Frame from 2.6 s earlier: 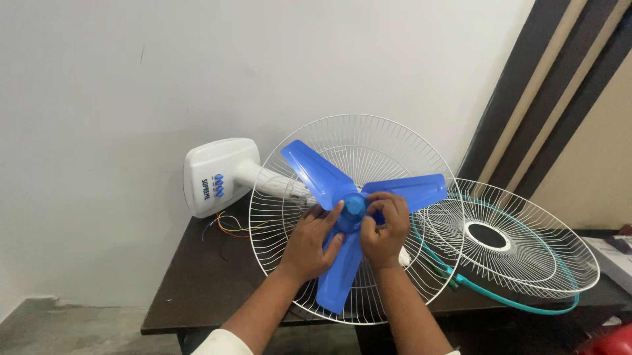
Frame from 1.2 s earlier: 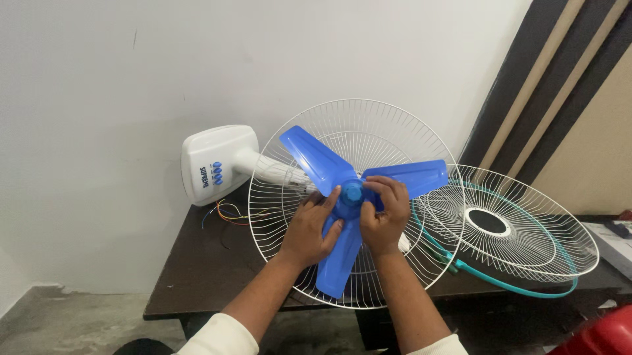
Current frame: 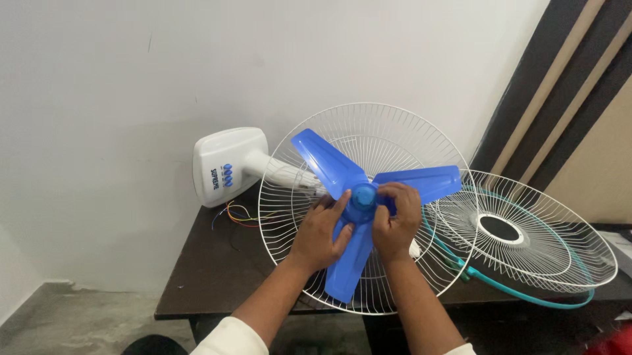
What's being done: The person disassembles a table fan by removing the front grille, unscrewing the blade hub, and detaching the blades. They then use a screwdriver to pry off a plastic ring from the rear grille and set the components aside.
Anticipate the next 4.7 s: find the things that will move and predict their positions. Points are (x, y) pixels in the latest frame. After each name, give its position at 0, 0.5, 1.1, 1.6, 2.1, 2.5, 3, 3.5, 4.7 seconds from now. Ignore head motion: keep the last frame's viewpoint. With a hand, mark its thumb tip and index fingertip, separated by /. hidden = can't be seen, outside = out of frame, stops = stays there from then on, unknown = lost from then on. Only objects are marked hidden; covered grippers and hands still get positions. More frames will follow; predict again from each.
blue blade hub cap: (364, 196) (364, 195) (361, 195) (360, 197) (361, 195) (363, 200) (368, 212) (383, 213) (493, 248)
right hand: (384, 206)/(380, 199) (381, 207)/(377, 195) (361, 208)/(370, 191) (363, 208)/(369, 190) (364, 206)/(367, 185) (364, 209)/(376, 190) (362, 208)/(364, 198) (374, 195)/(385, 205) (482, 223)/(493, 223)

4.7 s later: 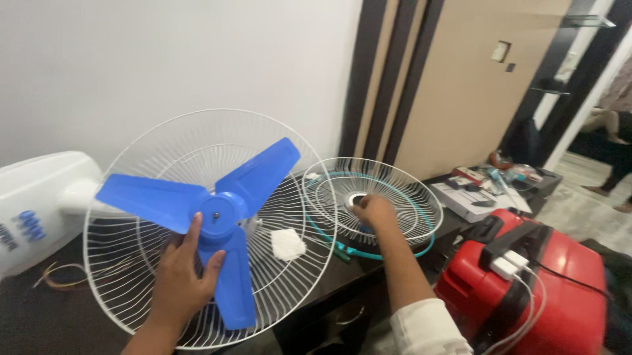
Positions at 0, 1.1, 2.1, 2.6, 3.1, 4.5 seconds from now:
left hand: (224, 254)/(196, 214) (201, 255)/(189, 261) (211, 261)/(204, 228) (215, 265)/(208, 229) (216, 267)/(208, 234) (214, 265)/(199, 231)
right hand: (352, 208)/(361, 205) (243, 226)/(266, 211) (222, 253)/(221, 219) (221, 253)/(220, 225) (221, 255)/(219, 225) (225, 260)/(218, 229)

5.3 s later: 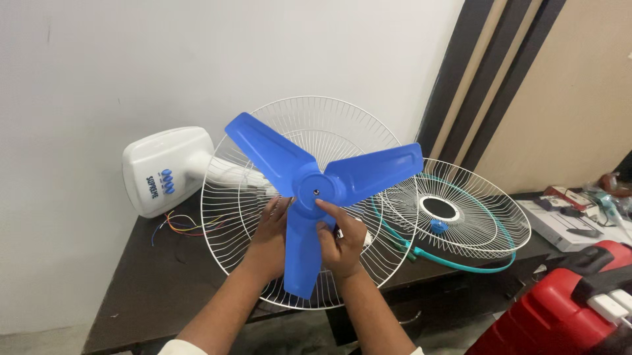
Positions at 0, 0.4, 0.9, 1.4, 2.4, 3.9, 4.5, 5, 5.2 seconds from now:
blue three-blade fan propeller: (316, 192) (368, 187) (387, 185) (383, 185) (479, 152) (441, 204) (434, 211) stops
white plastic grille lock nut: hidden (314, 191) (314, 191) (314, 191) (314, 191) (314, 191) (314, 191) (301, 189) (304, 194)
left hand: (308, 236)/(309, 208) (314, 247)/(315, 212) (321, 249)/(318, 207) (311, 246)/(304, 199) (317, 244)/(313, 206) (327, 248)/(321, 209) (326, 249)/(320, 209) (303, 245)/(293, 198) (289, 240)/(285, 200)
right hand: (324, 223)/(319, 200) (357, 218)/(362, 198) (368, 205)/(373, 191) (351, 201)/(367, 188) (429, 170)/(443, 155) (431, 206)/(449, 204) (416, 150)/(416, 149) (284, 193)/(309, 177) (288, 198)/(310, 183)

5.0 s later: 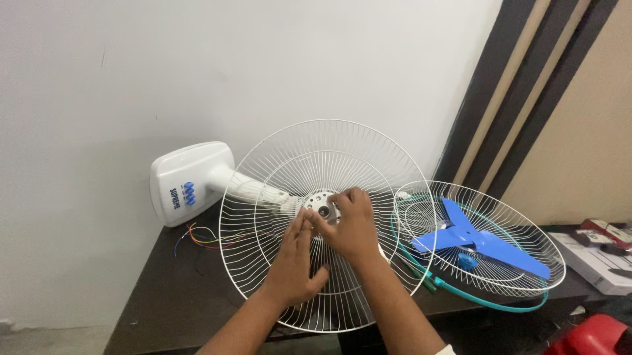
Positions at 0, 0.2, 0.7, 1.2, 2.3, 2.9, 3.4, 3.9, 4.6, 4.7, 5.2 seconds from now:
left hand: (324, 267)/(316, 221) (310, 262)/(308, 222) (297, 247)/(289, 208) (311, 248)/(301, 218) (309, 257)/(310, 218) (312, 261)/(315, 224) (313, 261)/(310, 223) (310, 246)/(312, 214) (309, 227)/(322, 204) stops
right hand: (308, 215)/(332, 201) (311, 220)/(333, 206) (309, 222)/(333, 207) (312, 222)/(330, 208) (324, 226)/(317, 203) (327, 220)/(337, 198) (316, 224)/(337, 197) (313, 222)/(330, 202) (314, 224)/(334, 197) stops

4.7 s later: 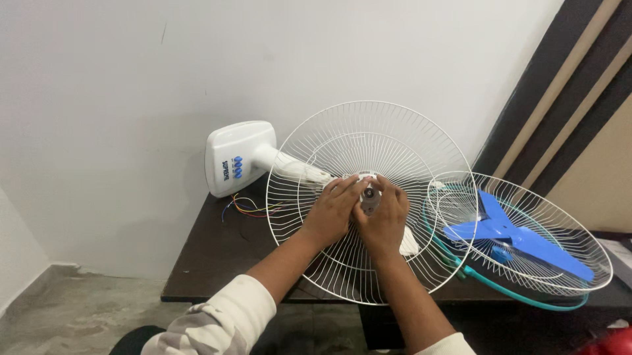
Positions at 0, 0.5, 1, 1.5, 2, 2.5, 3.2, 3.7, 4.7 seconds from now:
left hand: (352, 205)/(367, 182) (352, 203)/(366, 182) (353, 200)/(364, 181) (345, 206)/(359, 188) (343, 206)/(357, 188) (344, 207)/(358, 187) (345, 209)/(356, 187) (348, 210)/(358, 187) (348, 221)/(351, 188)

